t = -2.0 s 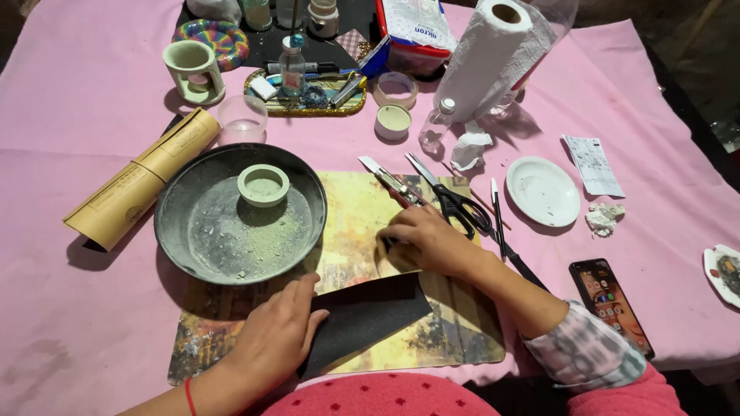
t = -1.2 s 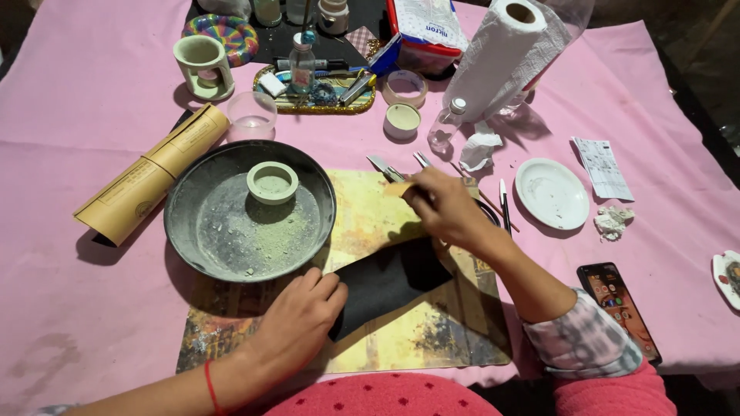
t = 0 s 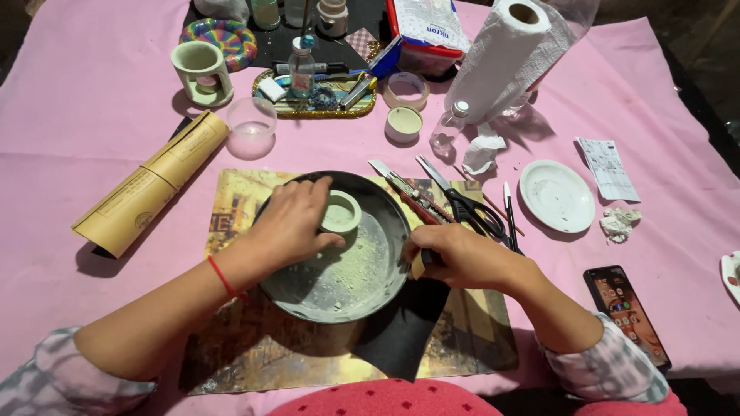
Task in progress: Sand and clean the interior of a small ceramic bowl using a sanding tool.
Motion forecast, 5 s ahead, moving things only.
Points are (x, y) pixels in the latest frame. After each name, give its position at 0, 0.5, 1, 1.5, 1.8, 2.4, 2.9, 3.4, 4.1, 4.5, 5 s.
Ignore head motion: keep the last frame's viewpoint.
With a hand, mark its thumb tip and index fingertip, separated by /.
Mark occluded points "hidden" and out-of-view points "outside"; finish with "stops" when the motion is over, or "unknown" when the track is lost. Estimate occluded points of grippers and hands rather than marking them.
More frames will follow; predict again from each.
small pale green ceramic bowl: (338, 214) (345, 219) (336, 209) (333, 220) (328, 225) (330, 229) (327, 227) (325, 226) (323, 220) stops
small folded sandpaper piece: (421, 261) (386, 182) (357, 190) (341, 200) (325, 223) (322, 223) (320, 229) (318, 228) (322, 227) (313, 224) (316, 212)
left hand: (341, 244)/(325, 179) (351, 248)/(339, 183) (317, 214)/(349, 182) (299, 182)/(338, 189) (304, 184)/(333, 193) (307, 187)/(337, 197) (310, 188)/(339, 194) (309, 186)/(336, 195) (301, 179)/(333, 191) stops
right hand: (424, 276)/(410, 259) (387, 189)/(377, 178) (374, 189)/(371, 175) (355, 208)/(351, 187) (365, 235)/(333, 220) (352, 235)/(320, 219) (348, 238)/(322, 222) (349, 238)/(317, 232) (368, 236)/(323, 228) (343, 239)/(310, 225) (352, 236)/(314, 215)

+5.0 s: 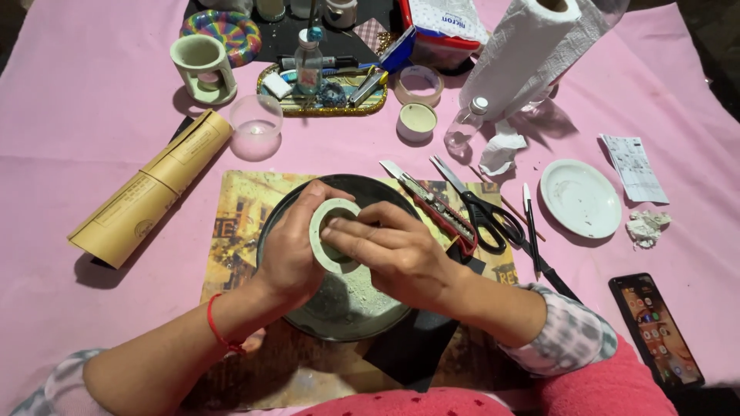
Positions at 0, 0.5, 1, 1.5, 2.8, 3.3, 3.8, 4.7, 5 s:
small folded sandpaper piece: (330, 226) (331, 230) (329, 246) (328, 229) (329, 226) (322, 237) (332, 235) (330, 232) (364, 189)
left hand: (312, 191)/(348, 205) (310, 188)/(348, 202) (309, 186)/(343, 200) (312, 193)/(346, 205) (303, 191)/(338, 200) (297, 184)/(336, 197) (321, 201)/(348, 208) (310, 186)/(336, 195) (312, 180)/(348, 192)
right hand: (369, 251)/(328, 232) (369, 252)/(330, 231) (372, 255)/(332, 249) (371, 247)/(326, 232) (364, 247)/(329, 229) (358, 257)/(323, 240) (362, 249)/(329, 236) (368, 245)/(329, 232) (389, 194)/(378, 185)

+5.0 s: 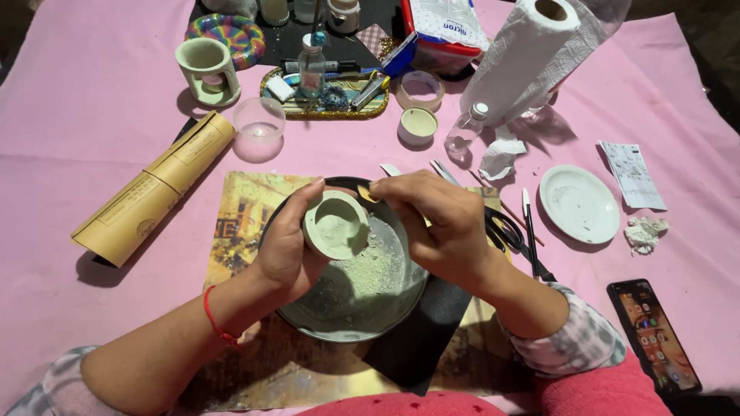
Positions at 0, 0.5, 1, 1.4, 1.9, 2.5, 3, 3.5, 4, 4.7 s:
small folded sandpaper piece: (368, 192) (359, 222) (343, 222) (346, 231) hidden hidden hidden (348, 225) (353, 223) (358, 221)
left hand: (315, 182)/(351, 195) (320, 186)/(358, 203) (332, 186)/(345, 206) (333, 188)/(341, 210) (341, 192)/(336, 217) (334, 194)/(337, 200) (331, 200)/(341, 198) (335, 206)/(342, 193) (352, 217)/(350, 190) (325, 197)/(335, 185)
right hand: (392, 197)/(381, 188) (377, 224)/(367, 217) (371, 235)/(341, 222) (360, 241)/(348, 235) (349, 249)/(340, 249) (342, 242)/(332, 236) (356, 242)/(340, 231) (361, 226)/(356, 218) (349, 242)/(351, 233) (371, 218)/(363, 224)

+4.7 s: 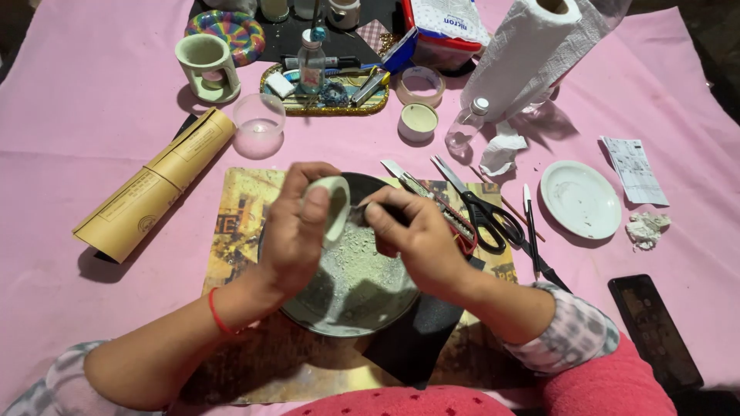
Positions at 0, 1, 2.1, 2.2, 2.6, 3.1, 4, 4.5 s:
small pale green ceramic bowl: (331, 210) (340, 223) (336, 218) (333, 217) (328, 211) (327, 218) (335, 216) (322, 210)
small folded sandpaper piece: (357, 215) hidden hidden hidden hidden (323, 242) (340, 226) (348, 218)
left hand: (324, 190)/(334, 178) (332, 195)/(349, 199) (348, 214)/(347, 192) (343, 210)/(344, 191) (334, 196)/(337, 185) (314, 176)/(333, 192) (344, 201)/(348, 199) (303, 170)/(344, 183)
right hand: (370, 211)/(362, 217) (356, 249)/(338, 241) (348, 245)/(337, 245) (346, 249)/(341, 245) (347, 249)/(339, 242) (357, 239)/(331, 237) (350, 253)/(344, 248) (363, 214)/(352, 216)

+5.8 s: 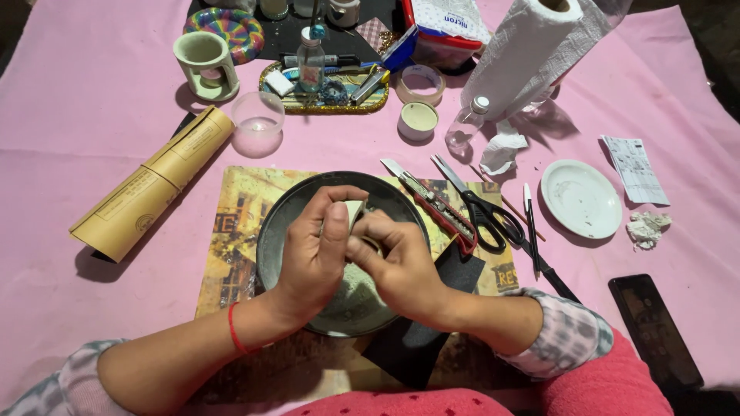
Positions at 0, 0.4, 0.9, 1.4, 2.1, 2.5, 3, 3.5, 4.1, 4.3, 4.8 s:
small pale green ceramic bowl: (347, 220) (341, 217) (340, 217) (335, 219) (330, 216) (337, 212) (336, 224) (333, 224) (342, 218) (340, 216) (328, 224)
small folded sandpaper piece: hidden hidden (336, 244) (328, 245) (321, 240) (326, 233) (332, 224) (336, 215) (334, 227) (333, 230) (331, 239)
left hand: (342, 207)/(361, 200) (325, 197)/(349, 198) (324, 193)/(348, 194) (313, 182)/(341, 191) (306, 175)/(335, 185) (322, 185)/(343, 193) (319, 182)/(345, 196) (316, 179)/(342, 193) (337, 196)/(351, 198) (336, 199)/(347, 194) (342, 206)/(340, 199)
right hand: (343, 247)/(346, 254) (352, 251)/(336, 244) (343, 247)/(338, 240) (358, 246)/(330, 237) (351, 242)/(325, 235) (343, 245)/(329, 238) (354, 238)/(333, 222) (367, 233)/(345, 212) (342, 239)/(334, 242) (348, 228)/(339, 234) (353, 251)/(332, 239)

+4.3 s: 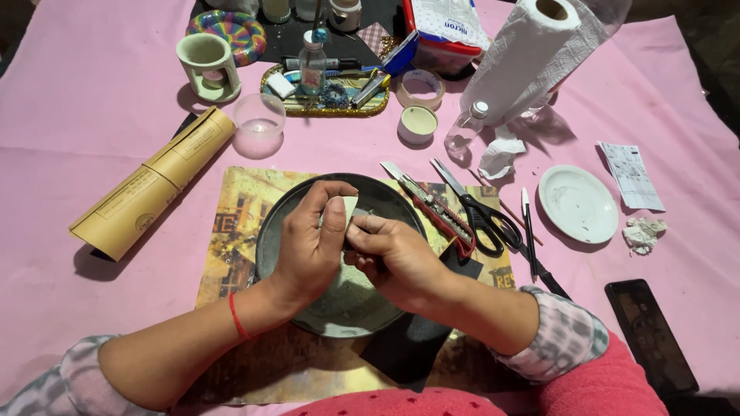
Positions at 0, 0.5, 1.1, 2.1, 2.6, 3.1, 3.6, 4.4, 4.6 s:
small folded sandpaper piece: (335, 230) (333, 239) (365, 189) (358, 209) (348, 220) (346, 224) (344, 229) hidden hidden
left hand: (338, 199)/(349, 195) (344, 206)/(342, 199) (327, 164)/(358, 184) (350, 265)/(378, 190) (366, 264)/(353, 183) (355, 231)/(350, 183) (352, 258)/(347, 186) (345, 223)/(352, 185) (342, 217)/(348, 181)
right hand: (350, 228)/(340, 234) (355, 251)/(334, 239) (385, 193)/(374, 187) (377, 215)/(369, 206) (381, 233)/(352, 222) (355, 244)/(350, 236) (372, 240)/(343, 233) (353, 241)/(350, 239) (358, 239)/(352, 231)

